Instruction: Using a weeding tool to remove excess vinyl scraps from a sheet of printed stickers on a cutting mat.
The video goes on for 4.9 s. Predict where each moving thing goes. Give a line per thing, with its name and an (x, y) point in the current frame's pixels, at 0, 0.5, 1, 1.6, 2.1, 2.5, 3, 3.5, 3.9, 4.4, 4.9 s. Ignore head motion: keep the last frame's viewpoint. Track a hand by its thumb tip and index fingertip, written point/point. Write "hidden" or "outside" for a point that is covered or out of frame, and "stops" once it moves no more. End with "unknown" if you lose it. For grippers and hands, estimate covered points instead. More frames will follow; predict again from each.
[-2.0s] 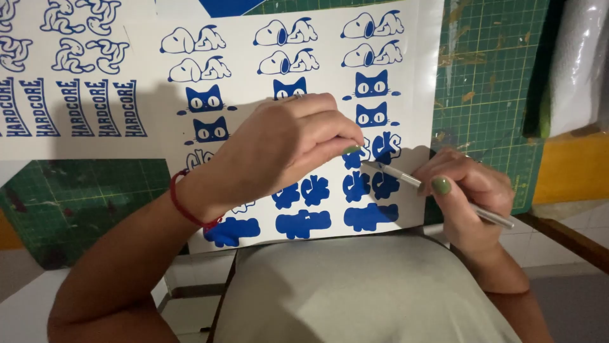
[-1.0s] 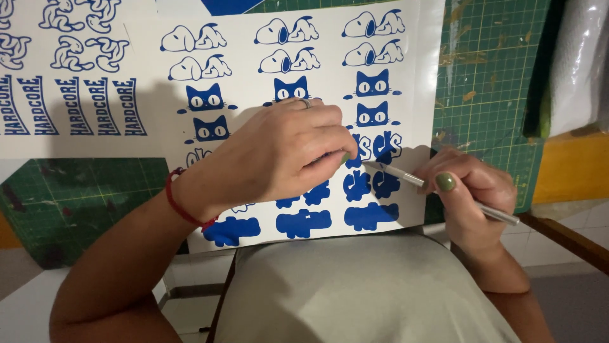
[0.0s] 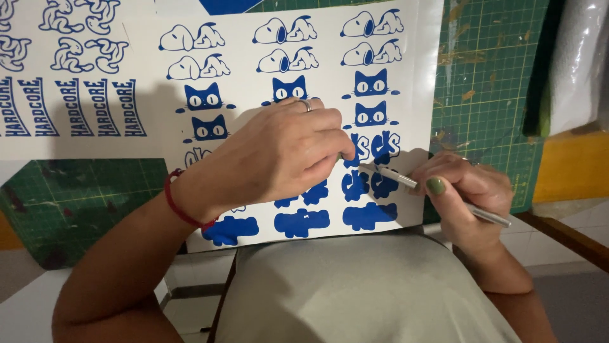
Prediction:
silver craft knife: (434, 193) (432, 191) (437, 192) (435, 193) (433, 190) (431, 188) (427, 187) (423, 186) (409, 198) stops
wad of blue vinyl scraps: hidden hidden hidden hidden (320, 126) (326, 122) (305, 140) hidden hidden hidden hidden
left hand: (340, 149)/(351, 153) (349, 162)/(352, 153) (356, 153)/(347, 149) (352, 144)/(350, 144) (342, 130)/(349, 121) (317, 125)/(344, 140) (348, 136)/(323, 155) (343, 136)/(347, 127) (341, 142)/(334, 139) stops
right hand: (430, 176)/(418, 186) (430, 177)/(416, 185) (438, 177)/(424, 188) (434, 176)/(421, 187) (430, 180)/(419, 185) (425, 177)/(416, 183) (419, 176)/(412, 181) (425, 176)/(411, 182) (406, 192)/(401, 195) stops

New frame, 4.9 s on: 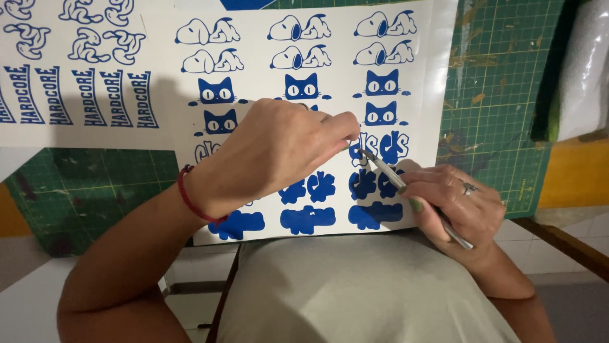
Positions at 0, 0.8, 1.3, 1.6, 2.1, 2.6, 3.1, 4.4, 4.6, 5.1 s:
silver craft knife: (417, 199) (468, 228) (473, 207) (458, 200) (454, 195) (450, 190) (452, 192) (455, 215) (456, 214) (476, 205)
left hand: (349, 142)/(342, 136) (349, 140)/(350, 130) (361, 154)/(372, 148) (368, 160)/(385, 131) (364, 155)/(385, 127) (361, 157)/(383, 130) (365, 156)/(386, 134) (369, 160)/(368, 158) (376, 165)/(374, 158) (360, 158)/(348, 163)
right hand: (414, 197)/(408, 194) (509, 229)/(472, 233) (493, 204)/(468, 207) (472, 198)/(454, 200) (469, 193)/(452, 194) (461, 187)/(448, 188) (462, 189)/(445, 190) (471, 218)/(450, 219) (473, 210)/(453, 216) (509, 197)/(481, 211)

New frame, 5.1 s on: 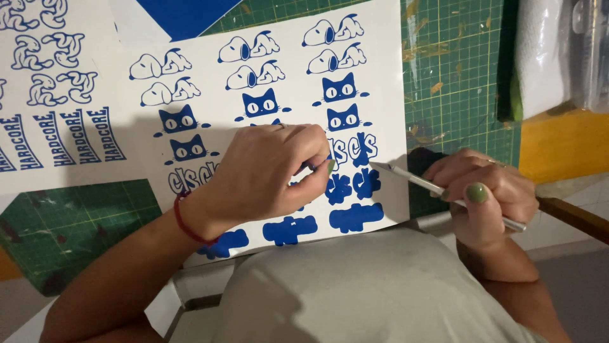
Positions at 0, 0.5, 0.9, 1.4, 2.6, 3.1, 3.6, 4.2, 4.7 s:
silver craft knife: (446, 194) (443, 189) (444, 194) (437, 198) (435, 200) (433, 203) (425, 210) (415, 214) (415, 215)
wad of blue vinyl scraps: (308, 168) (311, 165) (314, 162) (327, 159) hidden (321, 148) hidden hidden hidden
left hand: (326, 162)/(313, 169) (341, 168)/(334, 149) (331, 159)/(320, 160) (340, 166)/(336, 149) (333, 160)/(351, 132) (337, 156)/(346, 131) (340, 164)/(351, 144) (342, 160)/(353, 148) (341, 163)/(349, 150)
right hand: (475, 183)/(454, 199) (467, 176)/(447, 190) (469, 179)/(450, 198) (459, 188)/(437, 200) (456, 193)/(438, 204) (454, 199)/(439, 209) (437, 217)/(428, 217) (420, 227)/(418, 218) (423, 230)/(420, 221)

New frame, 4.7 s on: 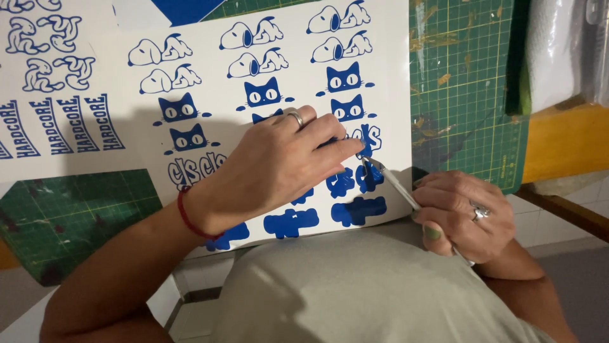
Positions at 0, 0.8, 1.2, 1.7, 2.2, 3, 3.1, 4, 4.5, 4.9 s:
silver craft knife: (419, 210) (422, 209) (426, 211) (428, 210) (427, 209) (424, 218) (409, 229) (395, 191) (395, 179) (400, 166)
wad of blue vinyl scraps: hidden hidden hidden hidden (332, 127) (145, 213) (138, 216) (274, 133) hidden hidden
left hand: (344, 156)/(352, 142) (342, 165)/(352, 142) (352, 128)/(341, 155) (361, 140)/(355, 138) (353, 127)/(355, 119) (116, 206)/(135, 231) (96, 231)/(134, 258) (304, 140)/(299, 127) (301, 136)/(298, 125) (314, 155)/(311, 128)
right hand: (426, 225)/(423, 216) (424, 224)/(421, 212) (430, 228)/(426, 217) (433, 222)/(428, 215) (432, 223)/(427, 215) (450, 254)/(437, 224) (440, 261)/(419, 230) (413, 186)/(404, 191) (412, 172)/(399, 179) (418, 154)/(405, 164)

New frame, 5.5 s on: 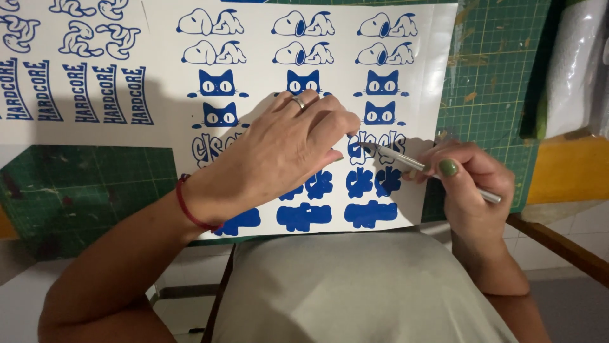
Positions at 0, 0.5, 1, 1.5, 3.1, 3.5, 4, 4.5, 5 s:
silver craft knife: (428, 171) (429, 174) (432, 181) (430, 176) (405, 139) (405, 139) (405, 139) (405, 139) (536, 91)
wad of blue vinyl scraps: hidden hidden hidden hidden (351, 137) (348, 138) (347, 138) (340, 141) (340, 144)
left hand: (337, 151)/(344, 126) (337, 152)/(348, 127) (338, 152)/(348, 125) (338, 150)/(358, 123) (353, 144)/(372, 109) (354, 145)/(370, 114) (353, 142)/(372, 112) (350, 154)/(364, 119) (348, 156)/(363, 124)
right hand: (442, 162)/(426, 169) (443, 164)/(428, 173) (445, 167)/(431, 179) (443, 164)/(427, 173) (424, 128)/(417, 65) (465, 142)/(467, 83) unknown

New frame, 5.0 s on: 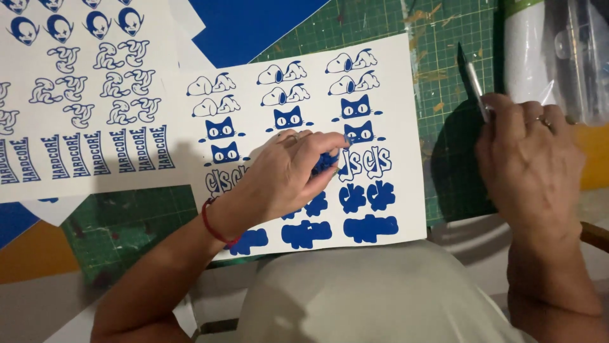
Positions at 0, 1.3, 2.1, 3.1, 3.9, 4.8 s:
silver craft knife: (477, 95) (427, 173) (413, 196) (456, 176) (462, 146) hidden
wad of blue vinyl scraps: (325, 163) (327, 166) (340, 144) (307, 125) (369, 145) (554, 160)
left hand: (337, 172)/(340, 144) (341, 172)/(345, 144) (346, 149)/(360, 126) (328, 137)/(327, 112) (339, 183)/(368, 110) (323, 163)/(373, 127)
right hand: (491, 121)/(495, 98) (463, 181)/(439, 181) (419, 193)/(406, 208) (500, 177)/(464, 185) (421, 186)/(432, 165) (546, 157)/(546, 151)

